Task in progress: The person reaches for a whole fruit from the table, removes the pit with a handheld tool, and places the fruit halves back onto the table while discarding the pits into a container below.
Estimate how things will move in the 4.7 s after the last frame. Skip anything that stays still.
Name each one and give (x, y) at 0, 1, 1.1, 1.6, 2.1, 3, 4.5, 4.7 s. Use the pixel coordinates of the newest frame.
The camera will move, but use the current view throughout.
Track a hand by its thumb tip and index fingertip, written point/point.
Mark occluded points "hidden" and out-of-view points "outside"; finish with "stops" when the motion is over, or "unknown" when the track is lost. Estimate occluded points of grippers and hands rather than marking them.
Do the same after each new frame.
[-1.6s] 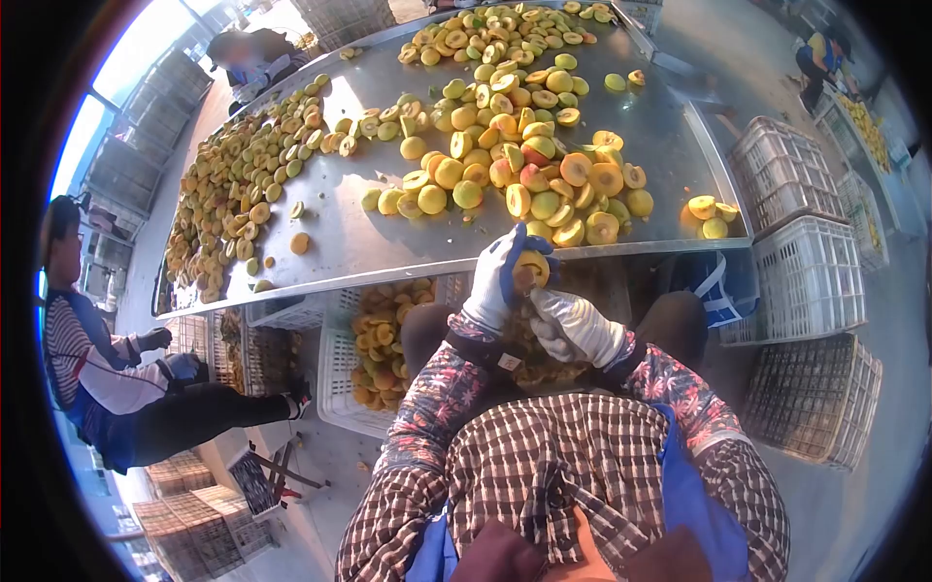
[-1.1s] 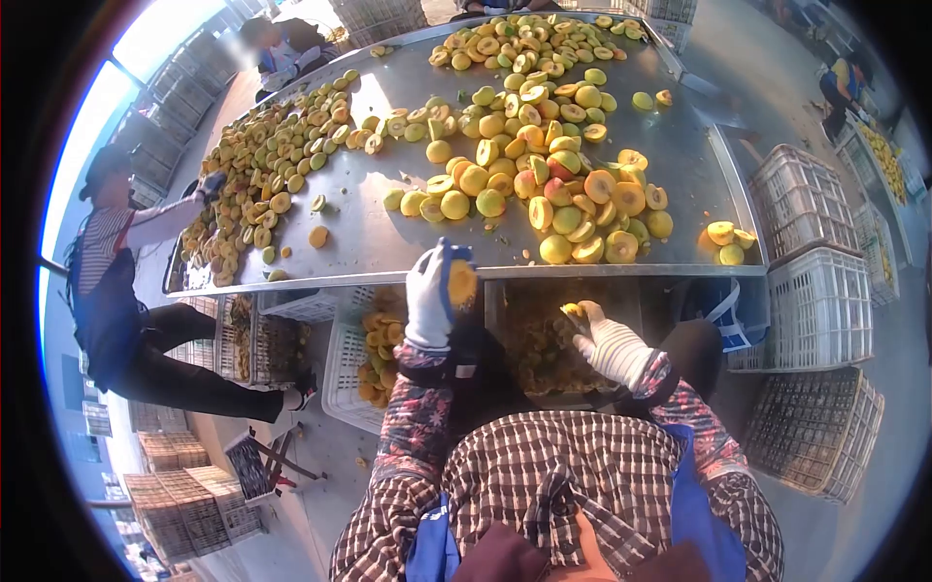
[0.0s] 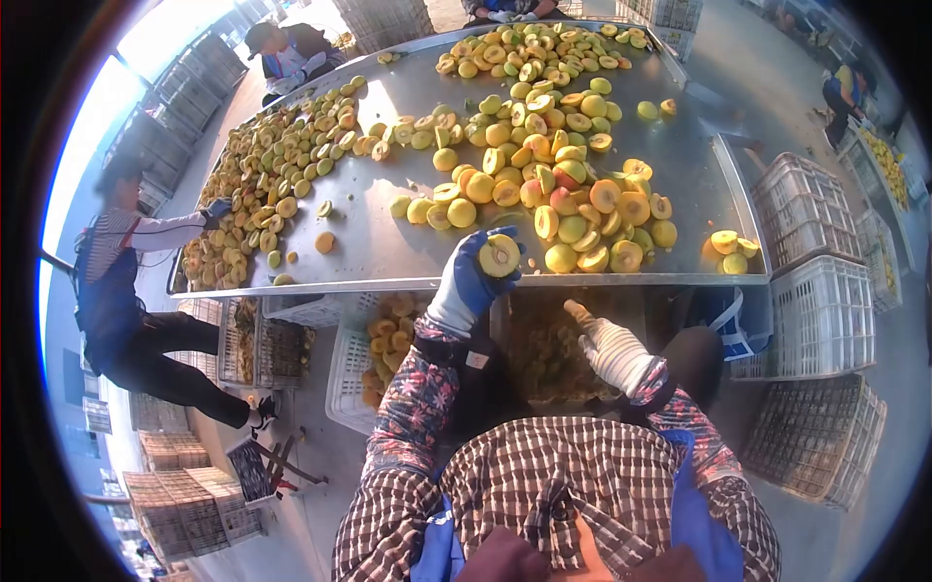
metal pitting tool: (577, 313) (566, 318) (568, 317) (561, 327) (563, 321) hidden hidden hidden
pale yellow peach half: (498, 256) (546, 313) (549, 316) (549, 321) (555, 318) (554, 326) (530, 318) (528, 318)
left hand: (477, 232)/(508, 230) (534, 297)/(556, 287) (528, 295)/(556, 285) (528, 284)/(555, 291) (548, 301)/(559, 286) (538, 276)/(565, 297) (528, 276)/(550, 303) (522, 275)/(547, 302)
right hand: (589, 343)/(571, 305) (568, 340)/(580, 323) (571, 339)/(582, 324) (574, 340)/(582, 337) (579, 340)/(581, 328) (573, 353)/(574, 338) (547, 352)/(552, 330) (534, 357)/(537, 331)

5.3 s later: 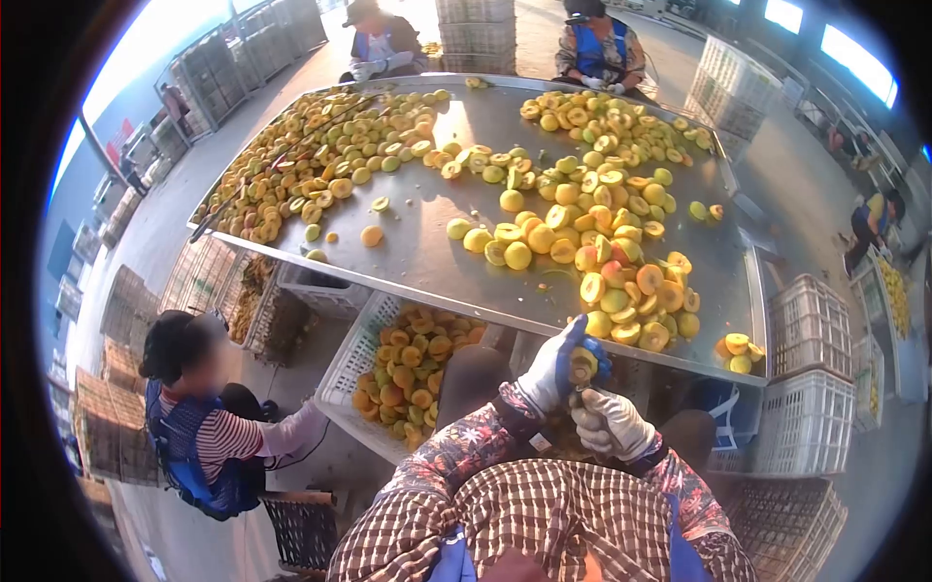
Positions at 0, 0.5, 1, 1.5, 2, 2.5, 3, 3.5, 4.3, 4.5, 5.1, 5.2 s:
metal pitting tool: (578, 393) (596, 389) (596, 389) (589, 368) (571, 342) hidden hidden hidden hidden hidden (592, 375) (580, 384)
yellow-green peach half: (497, 252) (497, 252) (503, 256) (511, 262) (562, 328) (571, 337) (574, 344) (578, 346) (580, 357) (582, 364) (584, 359) (574, 352)
left hand: (579, 316)/(593, 341) (471, 287)/(477, 299) (507, 246)/(493, 240) (507, 251)/(517, 241) (545, 299)/(571, 306) (577, 303)/(589, 327) (573, 302)/(590, 329) (573, 310)/(594, 334) (572, 311)/(596, 341) (581, 313)/(596, 345) (579, 312)/(593, 339) (565, 307)/(583, 332)
right hand: (593, 392)/(579, 406) (601, 405)/(607, 385) (595, 405)/(601, 386) (592, 389)/(596, 374) (577, 358)/(585, 345) (572, 373)/(581, 353) (573, 376)/(581, 355) (575, 381)/(579, 359) (573, 389)/(579, 372) (576, 393)/(579, 374) (591, 387)/(579, 394) (587, 402)/(582, 403)

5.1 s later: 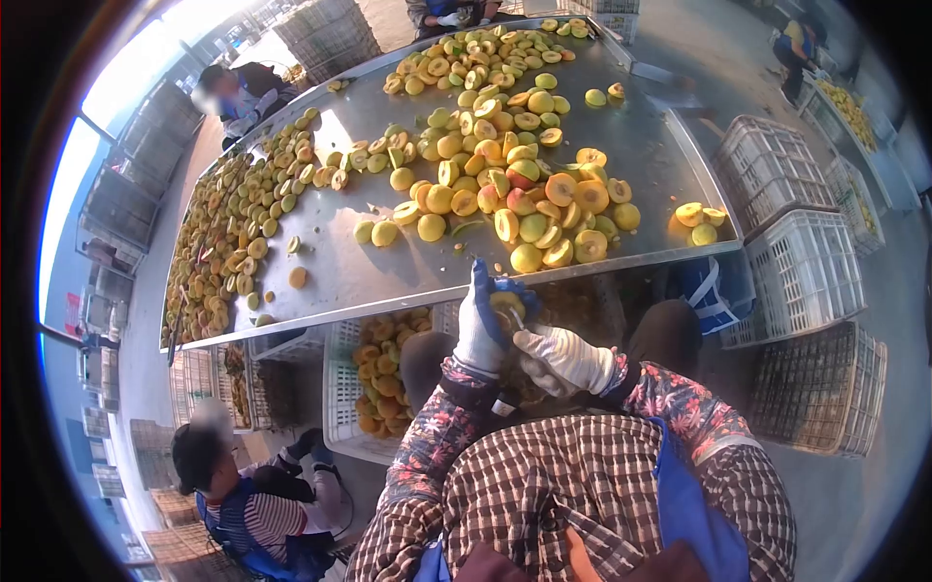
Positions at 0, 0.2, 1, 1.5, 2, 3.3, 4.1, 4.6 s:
metal pitting tool: (515, 322) (515, 334) (543, 331) (535, 334) (468, 273) hidden (495, 307) (513, 309)
yellow peach half: (431, 227) (431, 227) (426, 228) (405, 217) (461, 269) (482, 280) (493, 290) (508, 285)
left hand: (475, 264)/(503, 283) (462, 265)/(491, 281) (420, 226)/(412, 222) (420, 223)/(415, 217) (470, 283)/(442, 246) (438, 255)/(467, 256) (467, 255)/(495, 269) (466, 257)/(499, 263)
right hand: (518, 335)/(513, 347) (527, 350)/(527, 351) (550, 344)/(556, 325) (541, 346)/(544, 324) (482, 300)/(482, 271) (497, 316)/(507, 297) (489, 325)/(491, 322) (511, 323)/(513, 332)

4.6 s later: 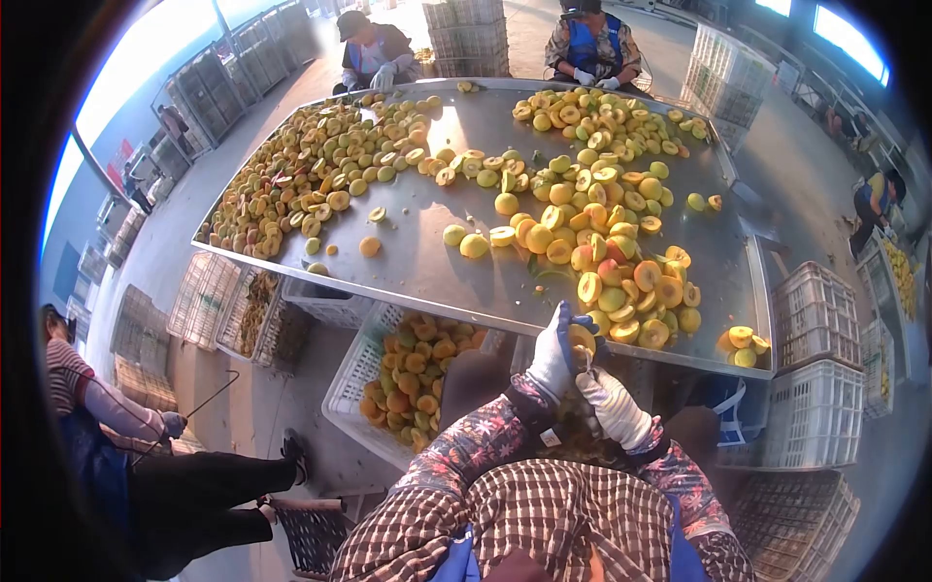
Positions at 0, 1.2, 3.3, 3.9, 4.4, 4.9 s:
metal pitting tool: (587, 365) (593, 388) (573, 361) (570, 361) (567, 362) (586, 388)
yellow peach half: (475, 246) (475, 237) (575, 340) (573, 342) (574, 343) (518, 333)
left hand: (560, 303)/(584, 320) (486, 246)/(482, 234) (571, 311)/(582, 321) (563, 309)/(578, 321) (566, 307)/(585, 320) (504, 298)/(522, 306)
right hand: (582, 376)/(577, 385) (600, 405)/(603, 382) (568, 377)/(571, 354) (564, 380)/(573, 361) (559, 373)/(551, 374) (587, 405)/(589, 397)

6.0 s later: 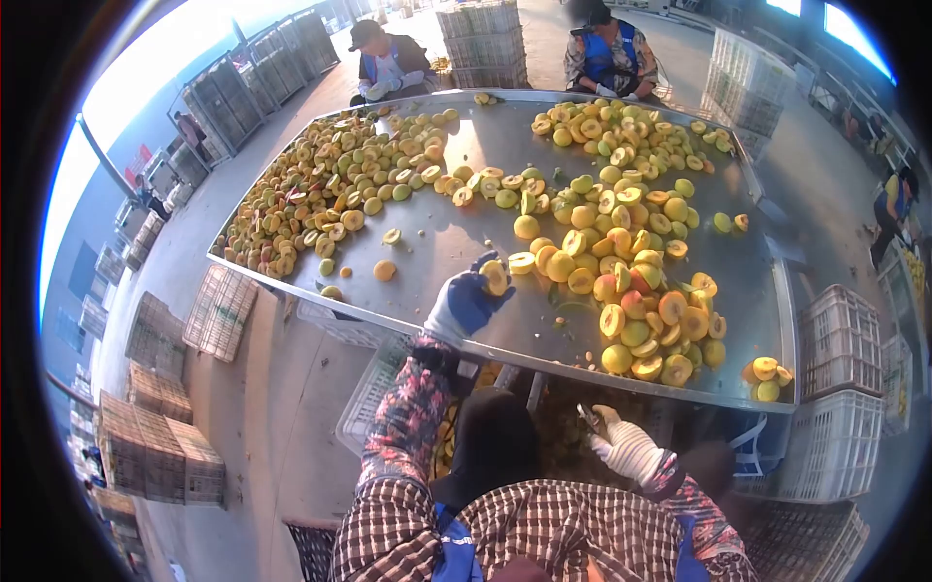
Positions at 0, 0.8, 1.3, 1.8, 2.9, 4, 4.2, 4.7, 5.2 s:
metal pitting tool: (588, 418) (583, 386) (584, 393) hidden (608, 434) (597, 422) (613, 393) (601, 389) (595, 391)
greenish peach half: (494, 276) (578, 374) (580, 382) (583, 394) hidden hidden hidden hidden hidden
yellow peach half: (521, 263) (521, 263) (521, 263) (521, 263) (521, 263) (514, 290) (545, 337) (596, 374) (594, 376)
left hand: (480, 280)/(495, 258) (562, 347)/(590, 349) (566, 351)/(590, 359) (590, 376)/(592, 370) (492, 350)/(494, 352) (507, 274)/(518, 270) (521, 302)/(550, 300) (607, 370)/(595, 339) (595, 367)/(598, 351)
right hand: (591, 438)/(599, 406) (586, 407)/(599, 385) (583, 418)/(590, 399) (587, 422)/(593, 406) (611, 451)/(622, 433) (602, 442)/(606, 424) (609, 421)/(614, 397) (597, 406)/(613, 386) (584, 418)/(589, 401)

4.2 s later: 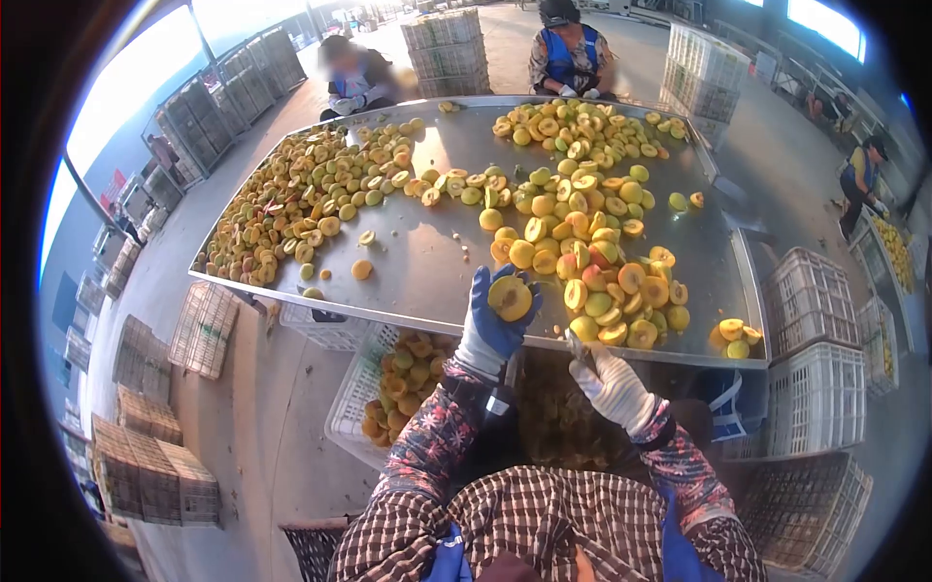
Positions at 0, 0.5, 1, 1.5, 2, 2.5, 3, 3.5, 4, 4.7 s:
metal pitting tool: (575, 345) (565, 343) (559, 346) (553, 348) (559, 358) (566, 358) (593, 401) (594, 391) (582, 372) (569, 366)
yellow peach half: (508, 298) (556, 325) (553, 326) (550, 331) (557, 340) (563, 340) hidden hidden hidden hidden
orange-yellow peach half: (521, 253) (521, 253) (521, 253) (521, 253) (521, 253) (521, 253) (521, 253) (522, 242) (517, 275) (557, 348)
left hand: (485, 271)/(511, 269) (568, 325)/(554, 300) (556, 322)/(557, 308) (529, 305)/(550, 310) (560, 321)/(567, 322) (553, 305)/(574, 320) (449, 318)/(445, 321) (528, 257)/(545, 234) (514, 265)/(526, 253) (542, 325)/(560, 324)
right hand: (575, 369)/(577, 350) (562, 358)/(576, 341) (551, 370)/(555, 355) (548, 375)/(546, 359) (553, 372)/(547, 371) (572, 372)/(565, 389) (592, 416)/(597, 393) (601, 406)/(595, 384) (587, 391)/(591, 372) (569, 380)/(579, 364)

